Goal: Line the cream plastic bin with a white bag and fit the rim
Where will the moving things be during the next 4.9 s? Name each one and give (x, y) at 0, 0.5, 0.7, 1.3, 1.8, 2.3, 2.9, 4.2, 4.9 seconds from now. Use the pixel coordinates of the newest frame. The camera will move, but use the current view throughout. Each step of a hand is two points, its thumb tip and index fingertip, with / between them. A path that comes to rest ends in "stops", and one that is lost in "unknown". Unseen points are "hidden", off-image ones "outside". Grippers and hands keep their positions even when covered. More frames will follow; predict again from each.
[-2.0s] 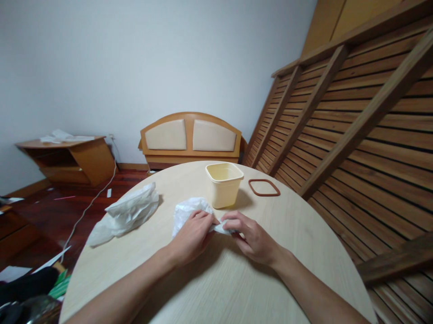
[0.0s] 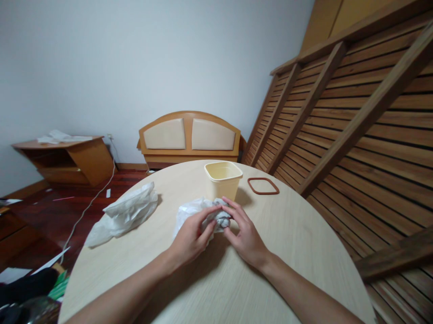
left hand: (216, 222)/(222, 209) (214, 222)/(212, 216) (211, 223)/(210, 220) (211, 219)/(207, 223) (216, 220)/(217, 216) (213, 223)/(217, 223) (212, 220)/(213, 209) (216, 223)/(219, 217) (214, 220)/(213, 220)
right hand: (226, 226)/(218, 207) (227, 222)/(228, 210) (226, 224)/(221, 208) (220, 228)/(220, 224) (223, 225)/(220, 218) (226, 231)/(218, 225) (229, 234)/(217, 236) (222, 221)/(222, 213) (222, 228)/(222, 213)

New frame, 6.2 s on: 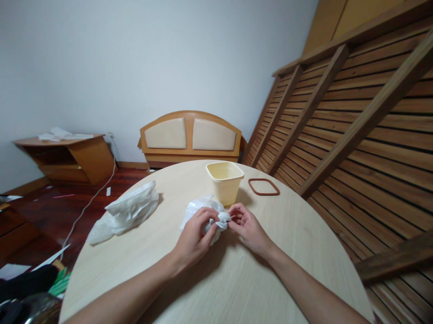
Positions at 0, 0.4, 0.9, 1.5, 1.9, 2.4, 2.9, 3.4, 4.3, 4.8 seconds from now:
knotted white plastic bag: (205, 217) (205, 216) (206, 216) (207, 215) (217, 225) (222, 230) (227, 225) (246, 215) (269, 194) (285, 203)
left hand: (218, 223)/(221, 224) (221, 224)/(223, 224) (224, 230)/(223, 221) (220, 226)/(220, 217) (217, 232)/(217, 213) (224, 245)/(229, 220) (223, 242)/(226, 214) (216, 230)/(218, 212) (214, 228)/(215, 218) (215, 229)/(215, 219)
right hand: (225, 223)/(228, 214) (228, 228)/(219, 214) (226, 226)/(222, 224) (224, 234)/(217, 223) (229, 242)/(225, 226) (225, 247)/(217, 209) (222, 250)/(220, 207) (245, 219)/(245, 200) (264, 193)/(271, 183) (278, 202)/(289, 190)

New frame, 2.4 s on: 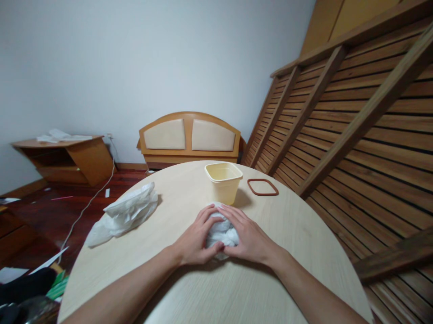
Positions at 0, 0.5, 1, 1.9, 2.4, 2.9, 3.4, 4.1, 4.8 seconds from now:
knotted white plastic bag: (221, 231) (226, 226) (244, 216) (267, 194) (283, 203) (293, 206) stops
left hand: (222, 246)/(228, 221) (221, 243)/(224, 214) (214, 231)/(217, 213) (213, 229)/(214, 218) (213, 230)/(214, 220) (213, 230)/(214, 220) (213, 230)/(214, 220) (212, 229)/(213, 217) (217, 217)/(211, 195)
right hand: (223, 248)/(215, 210) (221, 251)/(218, 208) (244, 220)/(244, 201) (262, 193)/(269, 183) (276, 203)/(287, 190) (271, 201)/(280, 192) (232, 215)/(234, 203) (224, 216)/(222, 206) (225, 214)/(225, 205)

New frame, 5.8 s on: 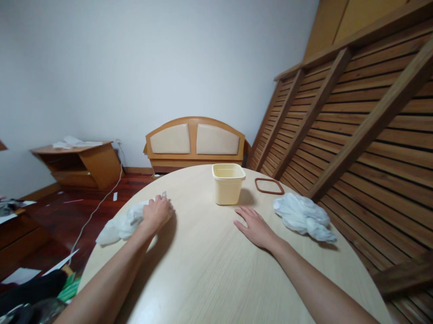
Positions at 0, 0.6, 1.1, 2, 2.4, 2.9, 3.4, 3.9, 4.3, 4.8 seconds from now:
loose white plastic bag: (132, 221) (197, 216) (220, 220) (205, 228) (211, 224) (209, 223) (216, 216) (220, 211) (219, 211) (224, 215)
left hand: (169, 205)/(165, 203) (217, 234)/(226, 223) (207, 212)/(211, 201) (207, 198)/(203, 203) (197, 193)/(194, 198) (196, 192)/(192, 197) (185, 188)/(182, 192) (177, 190)/(180, 188) (180, 188)/(180, 186) (193, 193)/(189, 183)
right hand: (235, 221)/(235, 211) (229, 223)/(227, 214) (243, 208)/(240, 209) (229, 232)/(224, 232) (246, 212)/(243, 212) (233, 226)/(232, 225) (262, 203)/(261, 197) (272, 206)/(265, 194) (268, 198)/(267, 197) (264, 203)/(263, 193)

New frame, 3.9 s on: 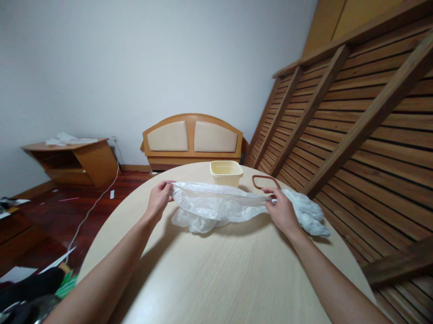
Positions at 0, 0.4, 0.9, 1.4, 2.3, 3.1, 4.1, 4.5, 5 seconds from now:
loose white plastic bag: (216, 206) (216, 207) (220, 210) (226, 220) (225, 240) (228, 250) (235, 265) (235, 268) (227, 272)
left hand: (174, 186)/(177, 184) (177, 184)/(178, 182) (190, 189)/(186, 180) (206, 216)/(206, 204) (199, 217)/(200, 210) (199, 207)/(195, 200) (203, 197)/(200, 201) (204, 199)/(203, 200) (220, 215)/(217, 207)
right hand: (268, 201)/(262, 190) (265, 194)/(263, 193) (260, 199)/(259, 189) (250, 208)/(244, 200) (243, 223)/(234, 206) (242, 227)/(238, 222) (241, 209)/(237, 198) (237, 214)/(236, 204) (234, 223)/(230, 223)

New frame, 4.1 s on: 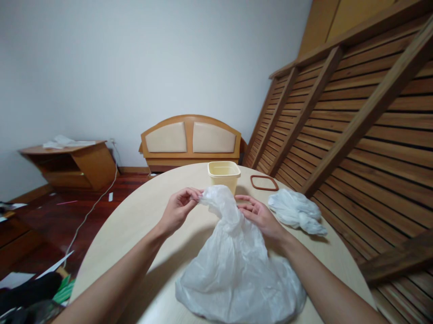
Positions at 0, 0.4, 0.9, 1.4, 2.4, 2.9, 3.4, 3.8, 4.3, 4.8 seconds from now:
loose white plastic bag: (233, 265) (233, 269) (226, 272) (222, 266) (222, 261) (214, 265) (212, 264) (220, 259) stops
left hand: (201, 198)/(198, 202) (202, 200)/(201, 201) (218, 216)/(216, 208) (216, 211)/(209, 211) (208, 200)/(205, 191) (202, 196)/(205, 188) (198, 192)/(204, 186) (189, 189)/(187, 187) (199, 196)/(192, 184) (192, 196)/(189, 188)
right hand: (239, 210)/(235, 198) (235, 215)/(234, 204) (232, 224)/(228, 224) (247, 204)/(236, 197) (249, 197)/(246, 196) (242, 201)/(237, 205) (229, 222)/(230, 221) (248, 198)/(247, 201) (250, 198)/(248, 197) (253, 198)/(251, 197)

